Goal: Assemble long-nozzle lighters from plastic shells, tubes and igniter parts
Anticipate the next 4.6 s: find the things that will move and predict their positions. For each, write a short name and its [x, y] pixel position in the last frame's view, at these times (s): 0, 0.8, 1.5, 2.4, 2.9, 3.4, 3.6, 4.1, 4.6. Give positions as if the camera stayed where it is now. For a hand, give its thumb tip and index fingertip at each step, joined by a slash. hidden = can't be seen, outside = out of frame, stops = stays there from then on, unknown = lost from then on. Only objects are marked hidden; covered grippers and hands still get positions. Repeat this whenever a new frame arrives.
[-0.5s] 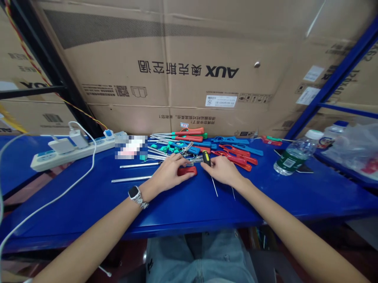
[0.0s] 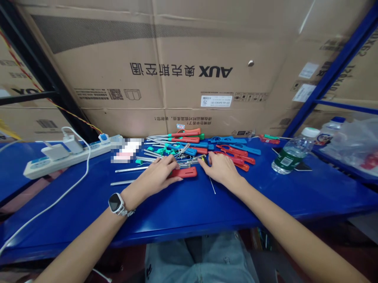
assembled red long-nozzle lighter: [178, 174] [181, 130] [184, 132] stops
red lighter shell half: hidden hidden hidden [225, 159] [229, 161] [229, 169] [231, 169] [226, 160] [193, 174]
red lighter shell half: hidden hidden hidden hidden [231, 154] [233, 151] [232, 145] [228, 147] [191, 157]
orange lighter shell half: hidden hidden hidden hidden [251, 161] [251, 161] [251, 161] [242, 167] [238, 169]
left hand: [183, 177]/[179, 172] [175, 131]/[178, 129] [217, 151]/[221, 148] [218, 158]/[222, 151] [219, 150]/[224, 149] [236, 166]/[223, 158] [233, 176]/[222, 165] [220, 163]/[220, 162] [186, 179]/[185, 174]
right hand: [197, 160]/[205, 163] [189, 130]/[190, 128] [224, 153]/[223, 148] [234, 156]/[228, 153] [238, 156]/[233, 152] [237, 154]/[233, 151] [239, 150]/[235, 148] [236, 154]/[230, 147] [196, 160]/[193, 157]

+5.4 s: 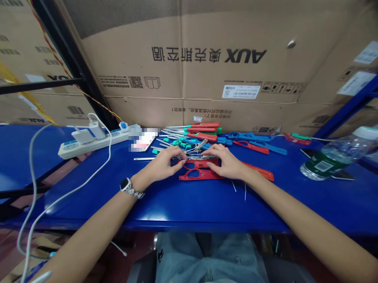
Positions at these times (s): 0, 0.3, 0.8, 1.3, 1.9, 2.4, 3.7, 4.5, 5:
red lighter shell half: [202, 175] [201, 174] [200, 183] stops
left hand: [186, 160]/[186, 162] [187, 162]/[186, 164] [180, 149]/[181, 151] [174, 153]/[178, 151] [183, 152]/[182, 151] [187, 148]/[189, 149] [182, 161]/[180, 167] [196, 166]/[200, 167] [195, 167]/[198, 172]
right hand: [207, 164]/[202, 158] [206, 181]/[208, 174] [207, 158]/[206, 159] [202, 149]/[197, 144] [202, 144]/[199, 143] [204, 148]/[203, 148] [204, 167]/[198, 167] [203, 167]/[200, 171] [203, 171]/[202, 174]

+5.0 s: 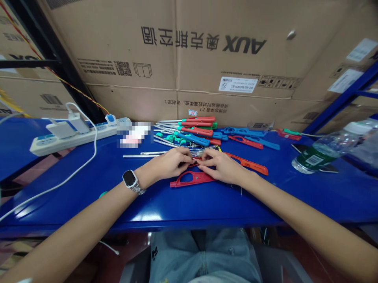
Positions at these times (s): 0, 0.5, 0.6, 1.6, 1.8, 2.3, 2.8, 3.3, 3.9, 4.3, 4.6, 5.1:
metal nozzle tube with igniter assembly: [143, 156] [143, 156] [143, 156] [143, 157] [143, 156] [143, 156] [143, 156] [142, 156] [142, 157] [142, 157] [142, 157] [135, 157]
left hand: [190, 163]/[193, 168] [186, 166]/[193, 170] [187, 166]/[192, 170] [202, 165]/[197, 162] [200, 167]/[199, 158] [199, 166]/[200, 161] [198, 166]/[198, 161] [197, 166]/[196, 161] [197, 166]/[200, 160] [196, 168]/[199, 163] [195, 169]/[200, 160] [184, 161]/[188, 159]
right hand: [199, 167]/[198, 170] [201, 158]/[201, 156] [202, 158]/[202, 157] [204, 162]/[201, 160] [204, 162]/[200, 160] [206, 164]/[202, 162] [208, 163]/[203, 163] [207, 161]/[205, 164] [204, 169]/[203, 157] [206, 166]/[202, 156] [203, 164]/[203, 157] [206, 161]/[200, 158]

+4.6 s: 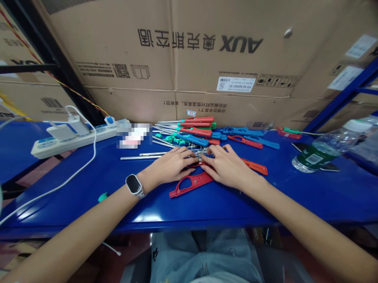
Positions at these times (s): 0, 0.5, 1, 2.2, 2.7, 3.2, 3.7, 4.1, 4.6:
red lighter shell half: [198, 165] [195, 163] [197, 164] [194, 164] stops
left hand: [194, 169]/[199, 161] [183, 162]/[186, 160] [193, 167]/[192, 161] [185, 164]/[187, 162] [183, 160]/[186, 163] [182, 159]/[184, 163] stops
right hand: [202, 164]/[202, 158] [205, 162]/[199, 158] [204, 161]/[201, 162] [198, 159]/[197, 159] [193, 160]/[191, 163] [194, 160]/[192, 164] [192, 169]/[192, 164] [193, 162]/[192, 165] [195, 160]/[193, 163]

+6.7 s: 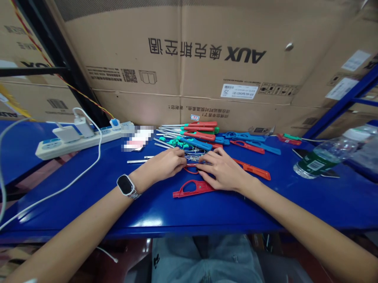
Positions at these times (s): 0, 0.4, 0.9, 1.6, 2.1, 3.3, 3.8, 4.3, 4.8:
red lighter shell half: [198, 188] [198, 188] [198, 188] [198, 188] [198, 188] [198, 188] [198, 188] [199, 190] [196, 179]
left hand: [184, 165]/[182, 169] [185, 165]/[182, 168] [184, 170]/[188, 164] [190, 173]/[193, 167] [185, 173]/[193, 166] [179, 166]/[181, 171] [178, 166]/[186, 165] stops
right hand: [199, 172]/[195, 168] [198, 174]/[197, 167] [199, 172]/[196, 169] [198, 174]/[201, 170] [198, 175]/[200, 171] [200, 176]/[197, 170] [200, 172]/[199, 170] [198, 185]/[195, 175] [201, 181]/[190, 175]

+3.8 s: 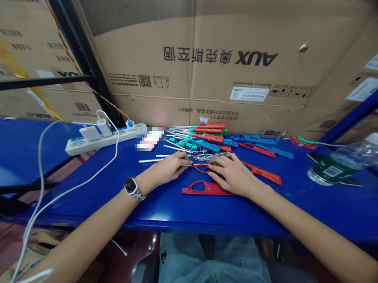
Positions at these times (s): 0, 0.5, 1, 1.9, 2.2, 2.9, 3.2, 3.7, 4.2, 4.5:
red lighter shell half: [207, 189] [207, 190] [204, 178] [206, 167] [206, 168] [205, 168] [206, 168] [208, 169] [206, 166] [204, 174]
right hand: [208, 173]/[206, 170] [206, 184]/[203, 176] [208, 181]/[198, 174] [204, 175]/[201, 164] [203, 177]/[200, 165] [202, 176]/[202, 167] [203, 174]/[202, 167] [201, 174]/[202, 167] [203, 174]/[202, 163] [209, 175]/[204, 172]

